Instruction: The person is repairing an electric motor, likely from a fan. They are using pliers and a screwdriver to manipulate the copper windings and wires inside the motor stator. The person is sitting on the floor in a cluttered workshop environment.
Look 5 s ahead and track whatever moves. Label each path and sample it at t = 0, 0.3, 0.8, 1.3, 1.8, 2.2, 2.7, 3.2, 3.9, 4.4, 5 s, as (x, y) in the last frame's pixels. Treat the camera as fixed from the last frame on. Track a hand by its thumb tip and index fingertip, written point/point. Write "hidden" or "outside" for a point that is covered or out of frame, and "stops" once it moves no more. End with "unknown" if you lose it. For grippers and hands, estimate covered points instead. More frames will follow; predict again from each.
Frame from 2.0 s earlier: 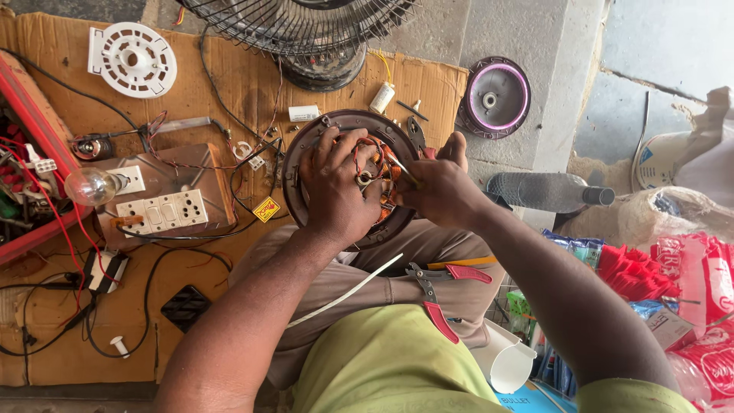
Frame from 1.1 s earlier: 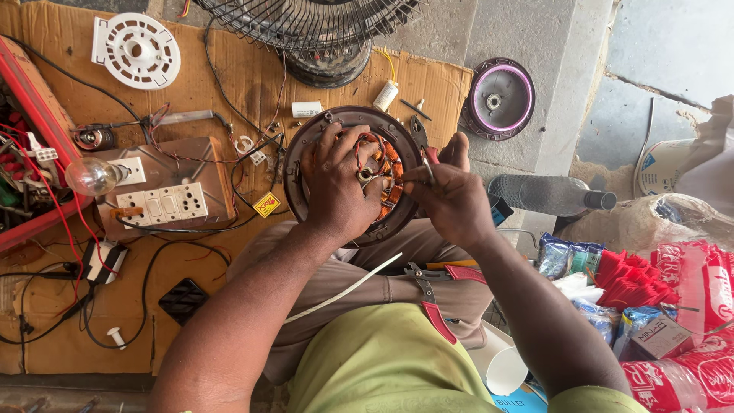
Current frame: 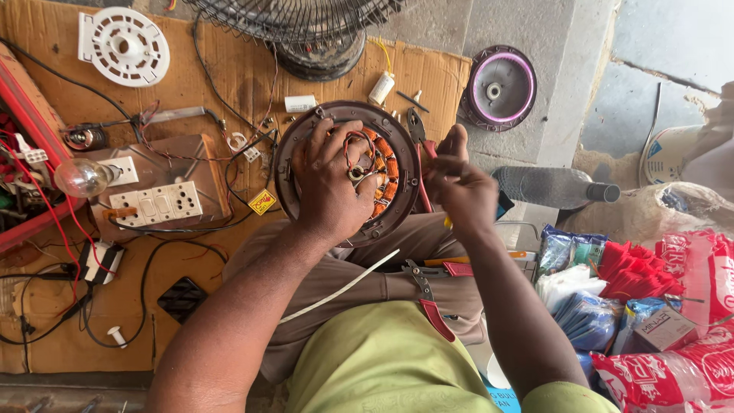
small yellow-handled screwdriver: (445, 201) (437, 177) (429, 176) (441, 201) (431, 171) (489, 137) (501, 146) (512, 155) (482, 212) (452, 269) hidden
fan motor stator with copper windings: (347, 173) (347, 175) (346, 175) (345, 172) (344, 171) (363, 159) (404, 150) (345, 167) stops
left hand: (371, 179)/(366, 149) (374, 180)/(368, 149) (369, 182)/(368, 148) (370, 180)/(367, 147) (372, 179)/(368, 147) (390, 176)/(387, 136) (424, 167)/(423, 127) (420, 140)/(416, 93) (388, 224)/(385, 206) (394, 267)/(397, 267) (338, 242)/(342, 244)
right hand: (430, 177)/(428, 167) (402, 188)/(405, 177) (397, 186)/(403, 184) (420, 171)/(417, 165) (405, 178)/(406, 178) (471, 156)/(477, 144) (435, 149)/(448, 146) (484, 171)/(488, 168) (381, 269)/(380, 265) (437, 274)/(442, 274) (424, 140)/(419, 132)

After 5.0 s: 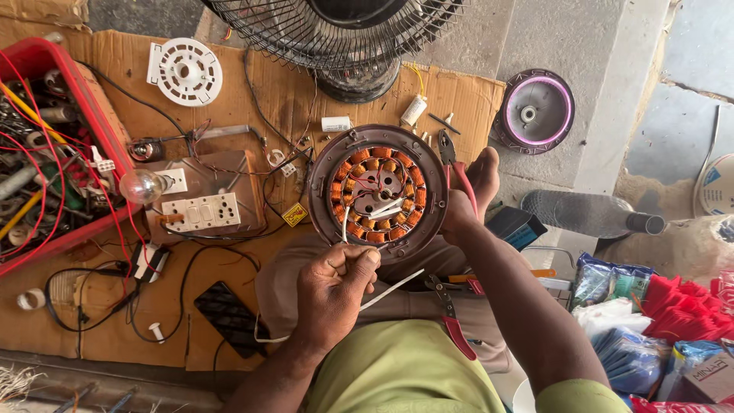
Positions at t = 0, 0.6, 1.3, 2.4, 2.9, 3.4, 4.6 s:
red-handled wire stripper: (453, 307) (455, 292) (522, 321) (567, 319) (468, 312) (467, 307) (478, 322)
short thin wire piece: (378, 249) (385, 253) (428, 268) (442, 260) (443, 274) (449, 278) (440, 282)
left hand: (374, 255)/(378, 256) (380, 268)/(382, 256) (414, 279)/(420, 273) (422, 271)/(428, 268) (426, 280)/(435, 277) (434, 284)/(441, 280) (427, 278)/(435, 279)
right hand: (461, 158)/(456, 150) (481, 285)/(482, 270) (522, 336)/(530, 312) (523, 327)/(525, 296) (432, 349)/(435, 289) (428, 325)/(448, 312) (451, 296)/(447, 279)

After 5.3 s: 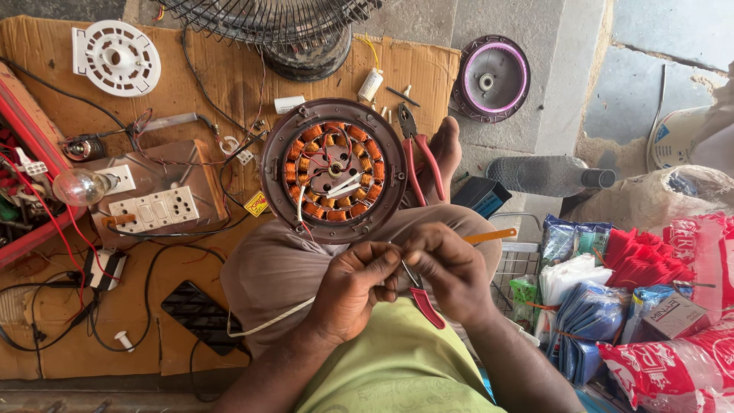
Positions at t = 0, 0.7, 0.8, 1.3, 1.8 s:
red-handled combination pliers: (417, 149) (417, 149) (417, 149) (416, 142) (423, 132)
short thin wire piece: (395, 248) (420, 217) (421, 219) (387, 218) (364, 214)
left hand: (390, 255)/(398, 256) (411, 232)/(409, 213) (415, 235)/(413, 214) (375, 222)/(382, 226) (359, 224)/(366, 220)
right hand: (414, 254)/(412, 251) (443, 217)/(435, 214) (437, 220)/(431, 218) (412, 162)/(424, 156) (437, 161)/(436, 166)

